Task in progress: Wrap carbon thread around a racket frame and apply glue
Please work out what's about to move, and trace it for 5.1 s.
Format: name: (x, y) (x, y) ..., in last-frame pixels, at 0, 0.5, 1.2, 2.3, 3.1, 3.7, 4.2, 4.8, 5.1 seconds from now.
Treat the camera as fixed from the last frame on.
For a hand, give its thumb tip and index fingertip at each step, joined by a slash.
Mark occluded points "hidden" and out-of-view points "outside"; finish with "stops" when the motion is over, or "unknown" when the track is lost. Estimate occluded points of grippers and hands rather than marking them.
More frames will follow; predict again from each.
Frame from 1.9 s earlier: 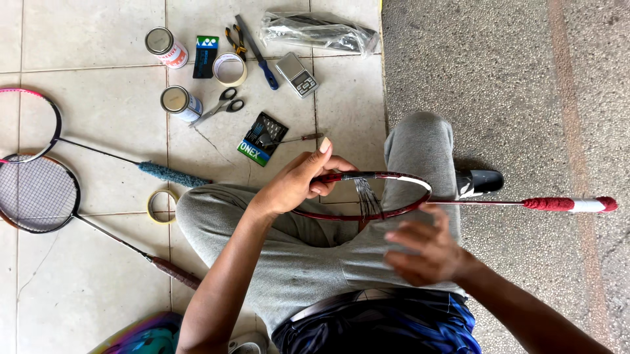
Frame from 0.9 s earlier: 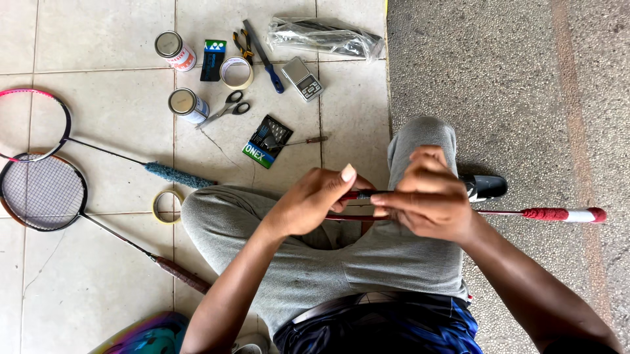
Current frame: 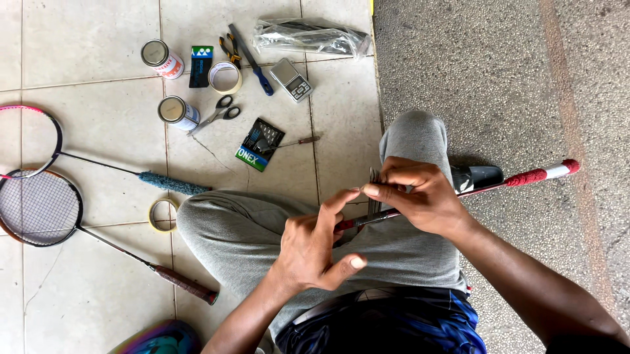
black carbon fiber thread: (374, 200) (372, 204) (373, 207) (375, 220) (366, 226) (362, 214) (365, 215) (378, 218) (377, 230)
left hand: (363, 258)/(353, 191) (369, 204)/(363, 196) (300, 178)/(327, 212) (393, 287)/(375, 214) (351, 216)/(367, 222) (341, 179)/(369, 199) (339, 182)/(370, 202) (360, 275)/(348, 193) (355, 320)/(357, 216)
right hand: (367, 191)/(379, 205) (367, 186)/(372, 199) (372, 186)/(381, 204) (363, 204)/(377, 221) (409, 197)/(396, 149) (372, 209)/(365, 221) (370, 237)/(367, 230) (372, 205)/(377, 213) (368, 213)/(367, 222)

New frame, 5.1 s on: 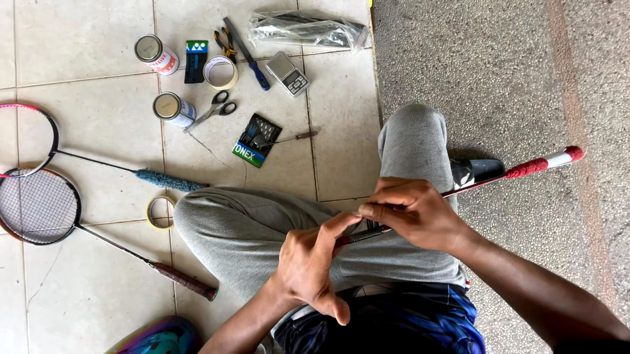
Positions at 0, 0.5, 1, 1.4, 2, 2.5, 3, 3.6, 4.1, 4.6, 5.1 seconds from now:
black carbon fiber thread: (372, 228) (369, 243) (368, 245) (365, 243) (355, 222) (357, 216) (353, 222) (364, 236) (350, 236) (351, 244) (366, 241)
left hand: (348, 320)/(352, 214) (343, 309)/(364, 236) (340, 291)/(370, 235) (330, 264)/(370, 237) (325, 184)/(366, 213) (330, 175)/(369, 207) (327, 181)/(367, 217) (317, 203)/(364, 228) (326, 208)/(368, 233) (343, 299)/(335, 226) (344, 295)/(334, 226)
right hand: (362, 211)/(362, 220) (355, 224)/(371, 239) (354, 223)/(377, 238) (354, 218)/(373, 235) (397, 228)/(373, 180) (358, 214)/(362, 226) (363, 229)/(357, 223) (397, 240)/(357, 207) (361, 248)/(354, 240) (358, 246)/(346, 238) (380, 204)/(348, 199)

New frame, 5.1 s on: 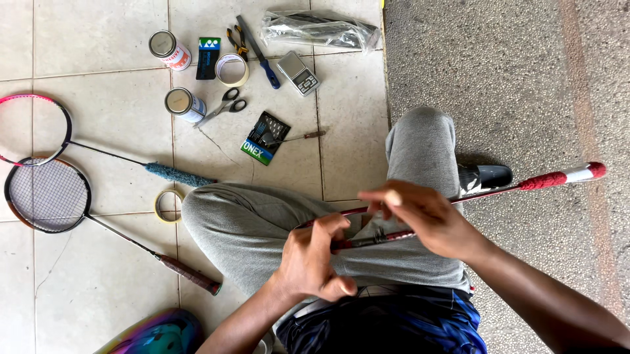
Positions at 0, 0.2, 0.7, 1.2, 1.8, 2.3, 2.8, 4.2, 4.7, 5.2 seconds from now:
red unstrung badminton racket: (441, 203) (442, 199) (439, 199) (433, 199) (414, 190) (414, 190) (414, 190) (409, 197) (410, 198) (414, 194)
black carbon fiber thread: (374, 239) (365, 218) (367, 225) (365, 199) (337, 166) (337, 166) (337, 166) (341, 170) (339, 176) (338, 189)
left hand: (352, 291)/(343, 222) (330, 259)/(334, 202) (346, 268)/(343, 203) (317, 208)/(333, 172) (277, 135)/(305, 136) (449, 78)/(443, 39) (284, 75)/(338, 84) (301, 161)/(310, 158) (343, 75)/(353, 59) (415, 162)/(428, 118)
right hand: (391, 202)/(359, 196) (385, 242)/(383, 193) (374, 213)/(374, 215) (376, 125)/(368, 102) (356, 75)/(343, 63) (386, 45)/(321, 51) (320, 113)/(310, 108) (368, 157)/(370, 148) (365, 162)/(366, 151) (367, 170)/(372, 151)

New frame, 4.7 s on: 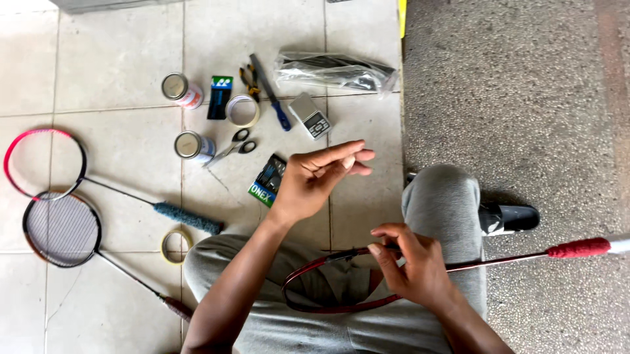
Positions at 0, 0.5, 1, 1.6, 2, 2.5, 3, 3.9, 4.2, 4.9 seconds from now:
red unstrung badminton racket: (423, 271) (428, 271) (429, 273) (429, 271) (429, 271) (433, 271) (432, 272) (428, 226) (427, 228) (429, 220)
black carbon fiber thread: (345, 255) (342, 278) (350, 263) (355, 259) (361, 259) (359, 253) (343, 272) (352, 279) (355, 286) (370, 271)
left hand: (350, 163)/(363, 144) (429, 239)/(446, 195) (293, 224)/(300, 186) outside/(332, 281) outside/(342, 263) outside/(358, 257) (284, 268)/(353, 268) (324, 215)/(365, 270) (345, 216)/(372, 279) outside/(345, 301)
right hand: (373, 248)/(375, 233) (374, 262)/(381, 242) (384, 250)/(391, 233) (388, 246)/(395, 230) (385, 246)/(392, 231) (383, 250)/(391, 233) (379, 262)/(391, 243) (386, 268)/(398, 247) (385, 270)/(395, 247) (405, 255)/(416, 236)

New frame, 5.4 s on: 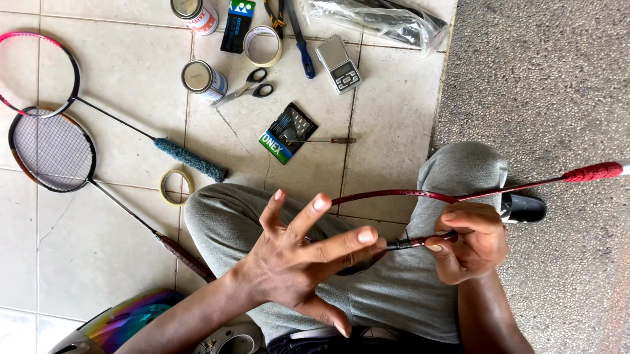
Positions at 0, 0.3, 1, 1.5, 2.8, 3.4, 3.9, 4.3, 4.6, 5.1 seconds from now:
red unstrung badminton racket: (457, 200) (459, 200) (462, 199) (462, 202) (460, 202) (452, 201) (431, 201) (430, 199) (434, 200) (462, 191)
black carbon fiber thread: (397, 245) (395, 246) (405, 245) hidden (387, 260) (383, 253) (373, 249) (371, 248) (370, 240) (368, 225)
left hand: (347, 345)/(382, 246) outside/(402, 268) outside/(407, 260) (377, 322)/(412, 249) (372, 193)/(410, 274) (331, 329)/(357, 241) (295, 166)/(281, 137) (295, 165)/(284, 139) (292, 159)/(273, 144) (366, 292)/(378, 238)
right hand: (433, 239)/(450, 219) (430, 240)/(447, 219) (428, 241)/(443, 218) (429, 243)/(444, 221) (418, 241)/(423, 208) (420, 238)/(432, 208) (411, 233)/(422, 205) (409, 232)/(420, 206) (408, 226)/(419, 197) (405, 208)/(414, 178)

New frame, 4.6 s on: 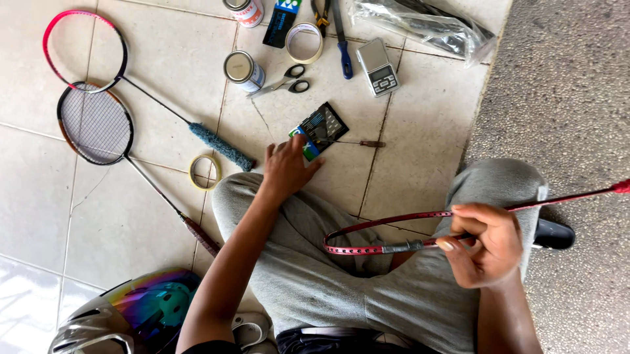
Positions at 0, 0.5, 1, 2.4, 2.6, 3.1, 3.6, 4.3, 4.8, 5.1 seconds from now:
red unstrung badminton racket: (474, 214) (507, 209) (505, 208) (498, 213) (498, 214) (499, 214) (497, 214) (494, 217) (494, 230) (495, 225)
black carbon fiber thread: (402, 247) (404, 231) (418, 231) (408, 251) (407, 253) (427, 248) (420, 251) (411, 260) (405, 252) (407, 233)
left hand: (323, 157)/(305, 141) (402, 298)/(415, 246) (397, 297)/(413, 224) (386, 184)/(435, 258) (404, 200)/(440, 272) (378, 316)/(421, 256) (376, 337)/(412, 246) (364, 221)/(419, 256) (380, 189)/(411, 238) (368, 351)/(408, 316)
right hand: (443, 237)/(458, 209) (443, 219)/(457, 190) (446, 223)/(460, 193) (445, 234)/(453, 203) (444, 235)/(450, 203) (448, 237)/(464, 207) (449, 238)/(465, 209) (448, 243)/(462, 214) (449, 241)/(457, 210) (453, 225)/(469, 200)

